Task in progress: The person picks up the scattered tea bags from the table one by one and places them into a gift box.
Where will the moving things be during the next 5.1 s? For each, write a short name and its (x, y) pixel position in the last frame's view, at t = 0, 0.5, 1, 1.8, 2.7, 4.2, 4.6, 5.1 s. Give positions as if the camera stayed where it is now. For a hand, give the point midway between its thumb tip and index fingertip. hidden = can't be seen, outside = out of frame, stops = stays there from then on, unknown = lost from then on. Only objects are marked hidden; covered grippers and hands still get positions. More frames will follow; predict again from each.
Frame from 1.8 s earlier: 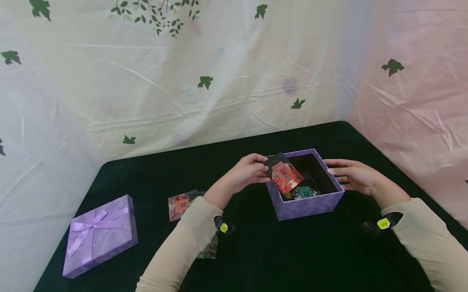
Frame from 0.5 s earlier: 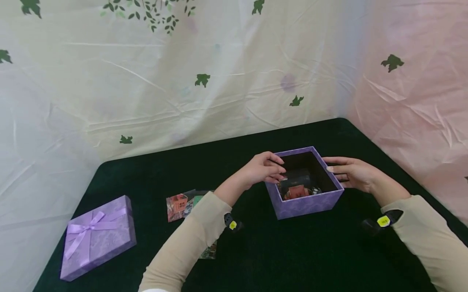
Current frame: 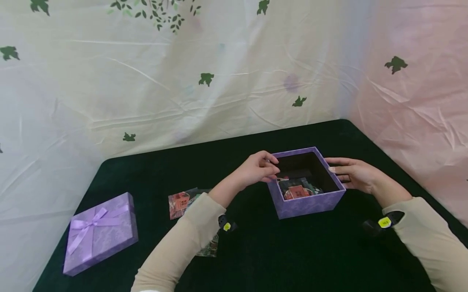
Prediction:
left hand: (277, 166) (255, 171) (234, 177) (206, 187) (197, 196) (191, 197) (187, 194) (188, 189)

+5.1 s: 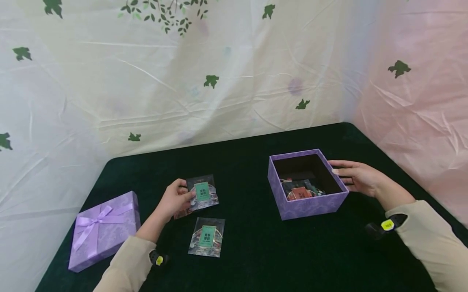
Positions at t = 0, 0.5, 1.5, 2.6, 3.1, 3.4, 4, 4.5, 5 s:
green-label tea bag: (203, 192) (212, 187) (236, 172) (276, 169) (288, 173) (296, 178) (295, 184) stops
left hand: (193, 189) (202, 183) (226, 168) (266, 163) (278, 166) (286, 166) (283, 166) (270, 169) (251, 177)

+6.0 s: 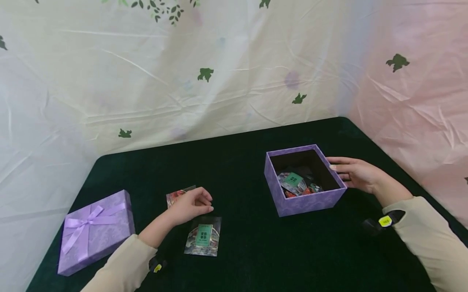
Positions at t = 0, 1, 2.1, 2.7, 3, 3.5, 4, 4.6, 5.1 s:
green-label tea bag: (203, 236) (204, 237) (203, 237) (203, 238) (208, 239) (211, 240) (215, 244) (220, 234) (221, 223)
left hand: (212, 204) (204, 223) (206, 231) (205, 229) (206, 229) (204, 231) (208, 237) (209, 229) (211, 219)

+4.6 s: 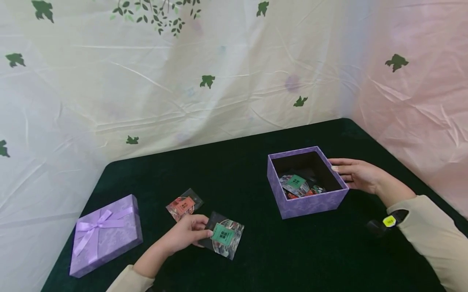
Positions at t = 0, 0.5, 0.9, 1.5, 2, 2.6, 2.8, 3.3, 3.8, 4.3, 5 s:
green-label tea bag: (223, 235) (224, 224) (229, 220) (237, 206) (252, 195) (270, 181) (274, 177) (292, 176) (303, 191) stops
left hand: (213, 231) (214, 220) (218, 217) (226, 202) (241, 191) (259, 179) (264, 175) (281, 172) (281, 172) (263, 174) (225, 173)

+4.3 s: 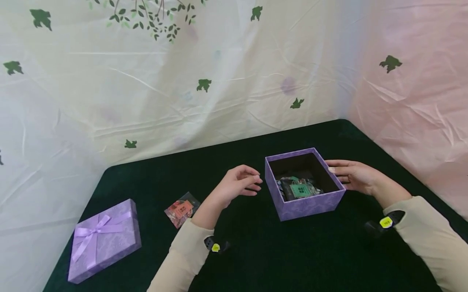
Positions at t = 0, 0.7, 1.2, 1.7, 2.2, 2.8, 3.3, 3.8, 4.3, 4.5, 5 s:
red-label tea bag: (183, 209) (183, 209) (183, 209) (183, 209) (172, 209) (172, 213) (170, 220) (167, 228) (174, 224) (179, 219) (179, 206)
left hand: (259, 176) (221, 175) (201, 177) (187, 186) (182, 199) (183, 203) (182, 206) (183, 209) (193, 204) (196, 200) (201, 197)

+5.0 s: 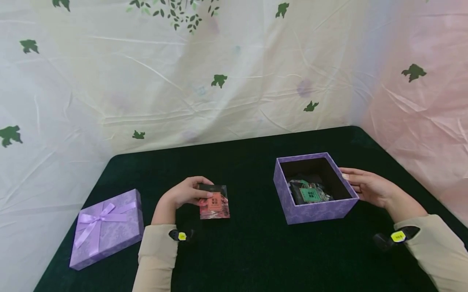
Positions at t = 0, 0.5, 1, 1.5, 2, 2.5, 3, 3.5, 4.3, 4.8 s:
red-label tea bag: (214, 201) (222, 201) (235, 201) (249, 195) (261, 185) (272, 180) (282, 172) (298, 175) (311, 190) (311, 190)
left hand: (213, 190) (222, 188) (234, 187) (246, 182) (256, 173) (267, 165) (276, 158) (293, 160) (298, 165) (286, 166)

